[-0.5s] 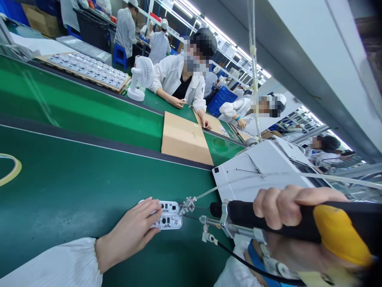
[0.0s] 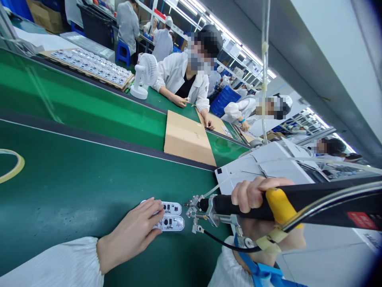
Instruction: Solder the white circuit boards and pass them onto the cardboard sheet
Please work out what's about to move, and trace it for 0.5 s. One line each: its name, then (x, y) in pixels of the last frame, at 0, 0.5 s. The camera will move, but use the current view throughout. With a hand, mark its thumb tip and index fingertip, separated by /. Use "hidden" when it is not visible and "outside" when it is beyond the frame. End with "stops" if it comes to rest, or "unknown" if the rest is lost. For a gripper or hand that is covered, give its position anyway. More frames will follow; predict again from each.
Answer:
right hand: (283, 193)/(264, 189) (271, 202)/(258, 189)

